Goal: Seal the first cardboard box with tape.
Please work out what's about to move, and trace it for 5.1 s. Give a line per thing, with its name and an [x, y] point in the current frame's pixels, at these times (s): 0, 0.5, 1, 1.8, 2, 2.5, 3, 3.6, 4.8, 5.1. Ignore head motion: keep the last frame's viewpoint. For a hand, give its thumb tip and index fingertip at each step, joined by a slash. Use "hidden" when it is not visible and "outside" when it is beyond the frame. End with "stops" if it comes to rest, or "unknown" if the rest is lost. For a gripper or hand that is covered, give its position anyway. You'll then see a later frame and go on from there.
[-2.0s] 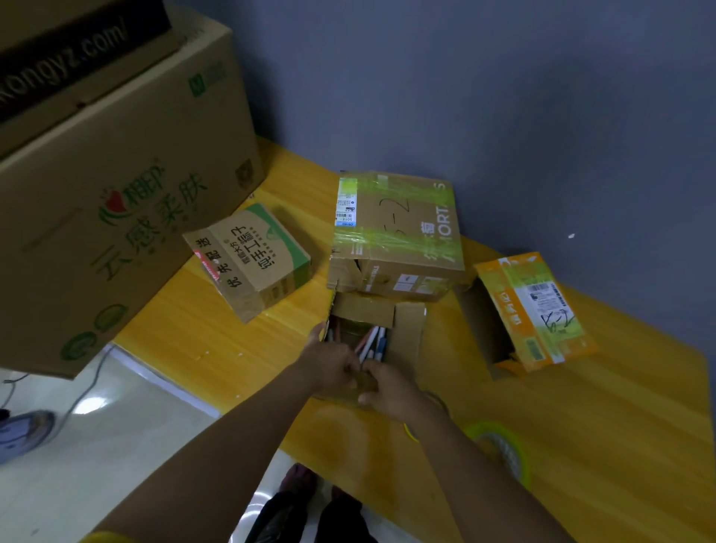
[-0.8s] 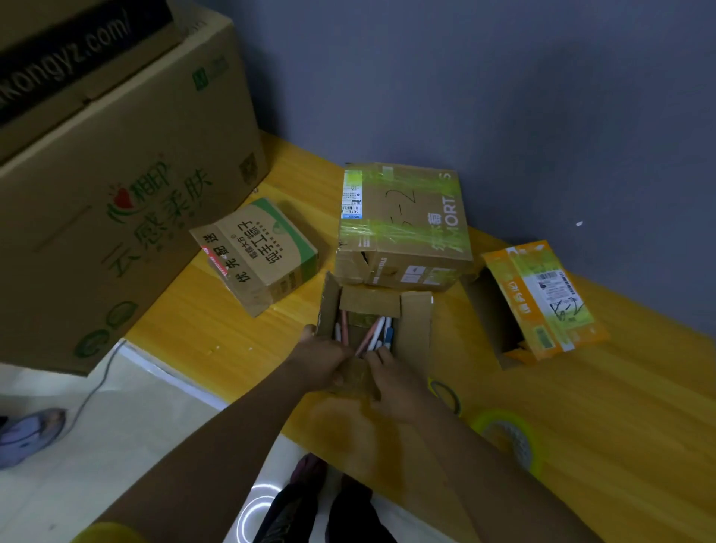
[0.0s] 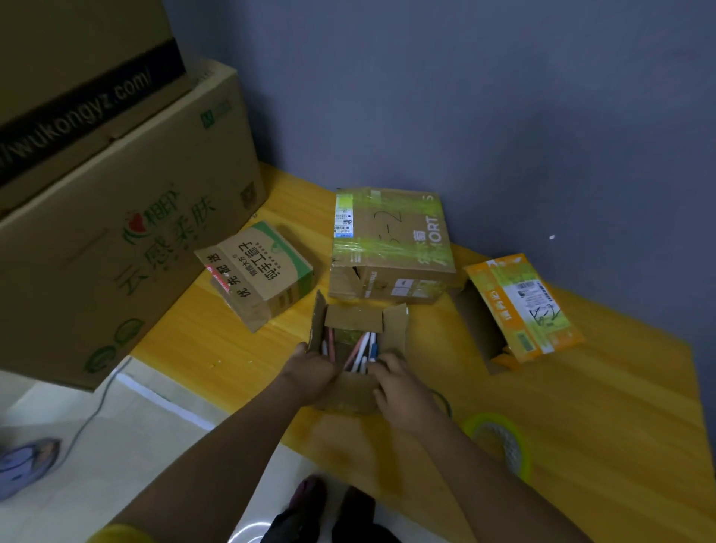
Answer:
small brown cardboard box: [356, 352] [336, 352] [314, 335] [319, 344] [318, 343] [315, 342] [317, 343] [313, 353] [316, 360] [316, 360]
yellow packing tape roll: [498, 446] [498, 446] [498, 446] [498, 446] [498, 446] [498, 446] [498, 446] [498, 446] [499, 447] [518, 445]
left hand: [322, 367]/[332, 351] [299, 362]/[309, 344] [275, 363]/[293, 342] [302, 338]/[316, 317] [300, 347]/[317, 324] [303, 351]/[316, 324] [305, 353]/[322, 319] [318, 360]/[310, 328] [475, 429]/[473, 392] [502, 417]/[507, 397]
right hand: [374, 383]/[364, 361] [343, 371]/[343, 354] [311, 348]/[333, 314] [351, 345]/[374, 329] [345, 349]/[345, 334] [317, 357]/[324, 346] [313, 381]/[326, 351] [337, 361]/[357, 353] [479, 475]/[482, 452] [512, 462]/[514, 442]

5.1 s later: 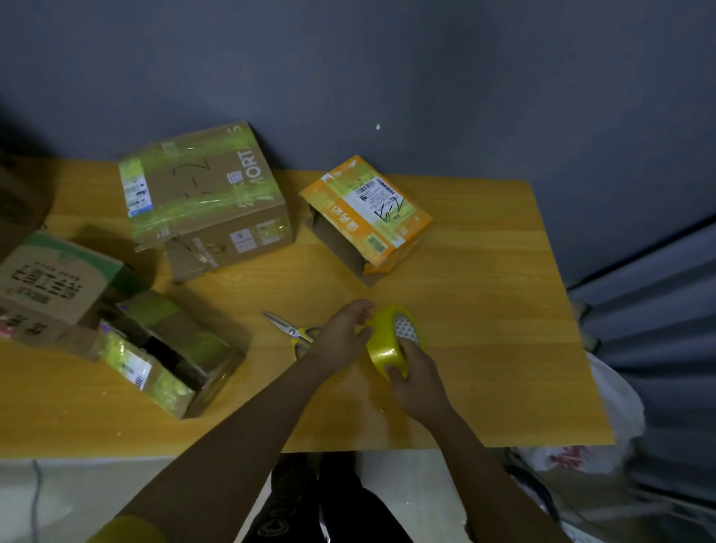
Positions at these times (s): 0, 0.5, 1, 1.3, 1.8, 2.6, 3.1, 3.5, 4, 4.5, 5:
yellow packing tape roll: [395, 340] [365, 328] [204, 308] [108, 297] [79, 311] [110, 357] [145, 356] [171, 351] [179, 343] stops
left hand: [371, 324]/[372, 303] [334, 302]/[342, 299] [177, 269]/[173, 279] [82, 243]/[81, 250] [45, 261]/[47, 269] [28, 280]/[32, 288] [70, 307]/[65, 315] [109, 306]/[106, 318] [134, 318]/[134, 324] [141, 322]/[143, 326] [159, 329]/[155, 336]
right hand: [385, 361]/[390, 340] [362, 346]/[368, 317] [207, 314]/[209, 302] [101, 315]/[108, 298] [55, 314]/[93, 297] [101, 300]/[132, 330] [124, 319]/[172, 319] [150, 317]/[191, 311] [155, 316]/[183, 315] [146, 314]/[173, 314] [144, 314]/[173, 313]

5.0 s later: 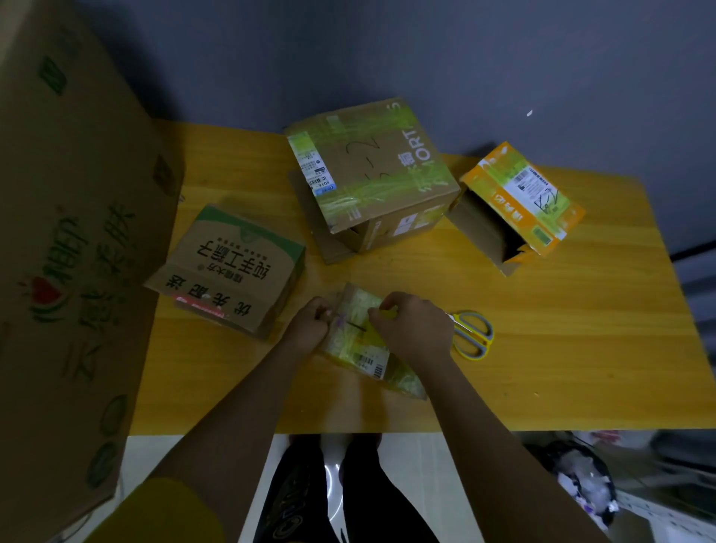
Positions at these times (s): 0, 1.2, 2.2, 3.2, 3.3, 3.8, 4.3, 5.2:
small brown cardboard box: [371, 341] [390, 357] [406, 360] [401, 350] [396, 346] [389, 345] [387, 342] [337, 353]
yellow packing tape roll: [388, 328] [403, 342] [487, 346] [508, 341] [507, 340] [507, 341] [510, 339] [473, 365]
left hand: [327, 310]/[330, 317] [382, 375]/[339, 294] [390, 372]/[344, 299] [373, 329]/[339, 305] [374, 328]/[337, 317] [397, 329]/[373, 307] [444, 371]/[422, 295] [375, 396]/[383, 314]
right hand: [371, 298]/[382, 298] [390, 326]/[405, 330] [449, 325]/[474, 326] [437, 318]/[452, 312] [436, 317]/[451, 309] [443, 314]/[452, 309] [442, 318]/[452, 309] [430, 341]/[447, 345]

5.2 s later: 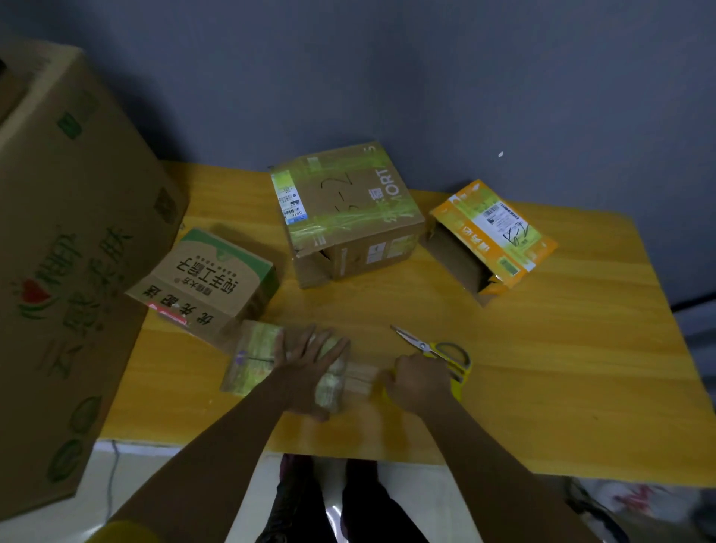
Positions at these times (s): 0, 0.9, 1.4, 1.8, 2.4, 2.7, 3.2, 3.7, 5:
yellow-handled scissors: [434, 353] [438, 354] [430, 338] [423, 326] [423, 336] [407, 344] [401, 341] [401, 343] [393, 324]
left hand: [330, 418]/[344, 336] [395, 371]/[368, 326] [400, 369]/[328, 351] [408, 377]/[332, 361] [412, 381]/[329, 356] [410, 382]/[329, 356] [408, 383]/[329, 357] [412, 385]/[331, 356] [385, 382]/[333, 357]
right hand: [386, 365]/[406, 371] [439, 354]/[437, 358] [420, 343]/[426, 334] [408, 340]/[411, 316] [410, 358]/[416, 318] [405, 366]/[413, 332] [406, 356]/[394, 329] [403, 362]/[397, 331] [374, 369]/[389, 367]

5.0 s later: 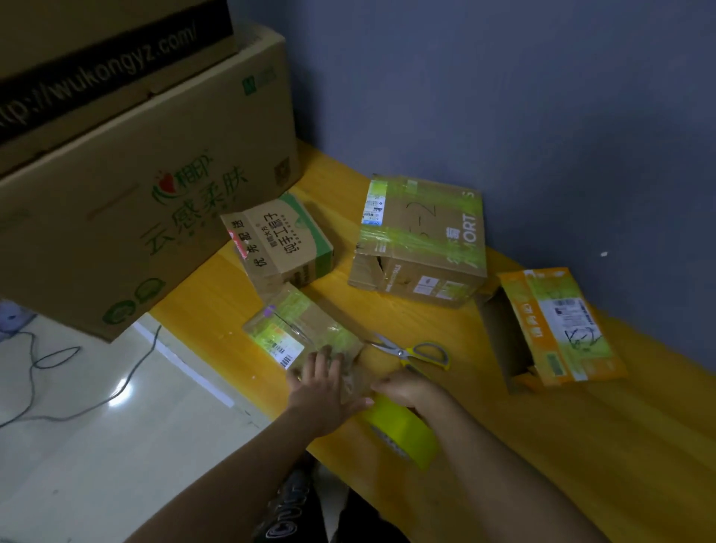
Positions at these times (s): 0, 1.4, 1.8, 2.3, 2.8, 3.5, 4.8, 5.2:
small brown cardboard box: [303, 335] [298, 338] [298, 338] [298, 338] [298, 338] [304, 342] [307, 343] [306, 352]
yellow packing tape roll: [401, 430] [486, 471] [602, 510] [587, 514] [604, 522] [586, 513] stops
left hand: [371, 396]/[340, 349] [469, 442]/[478, 424] [530, 476]/[528, 459] [525, 478]/[518, 461] [507, 463]/[503, 449] [338, 320]/[345, 320] [343, 327]/[353, 315] [306, 326]/[315, 294]
right hand: [368, 381]/[385, 391] [492, 457]/[494, 446] [566, 485]/[563, 475] [543, 531]/[549, 514] [542, 497]/[546, 493] [357, 369]/[374, 368] [345, 369]/[357, 363] [356, 363]/[358, 363]

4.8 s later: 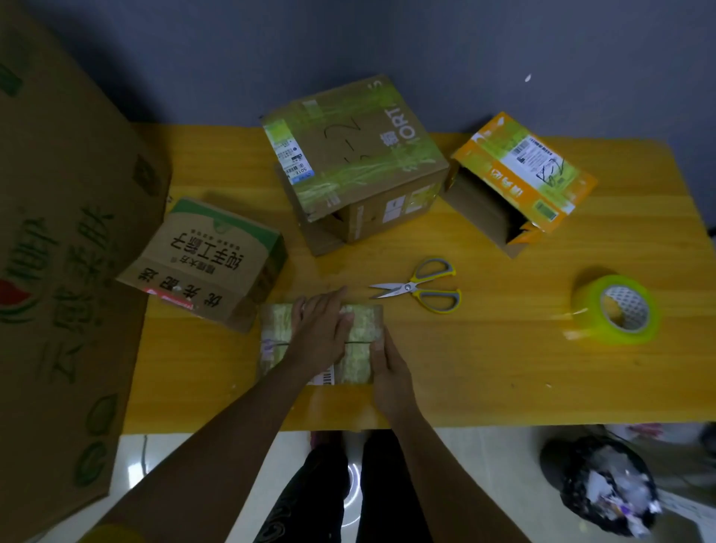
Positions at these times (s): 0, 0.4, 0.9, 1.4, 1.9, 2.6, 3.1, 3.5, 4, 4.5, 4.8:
small brown cardboard box: [321, 344] [327, 352] [326, 352] [326, 352] [326, 352] [326, 352] [326, 352] [326, 352] [347, 370] [352, 376] [352, 376]
yellow packing tape roll: [618, 310] [618, 310] [618, 310] [627, 308] [622, 306] [513, 297] [396, 319] [419, 406] [422, 350] [424, 341] [429, 323]
left hand: [351, 307]/[345, 286] [311, 331]/[294, 293] [513, 308]/[503, 313] [585, 311]/[581, 295] [577, 313]/[567, 299] [451, 309]/[457, 311] [271, 339]/[274, 346] [322, 319]/[324, 330] [332, 326]/[326, 328] [304, 319]/[303, 324] [281, 327]/[280, 334]
right hand: [376, 341]/[379, 325] [384, 329]/[381, 326] [591, 340]/[576, 329] [614, 330]/[606, 303] [620, 332]/[604, 309] [522, 298]/[508, 284] [334, 326]/[364, 297] [371, 352]/[411, 367] [387, 331]/[419, 344] [406, 314]/[414, 296] [388, 318]/[440, 322]

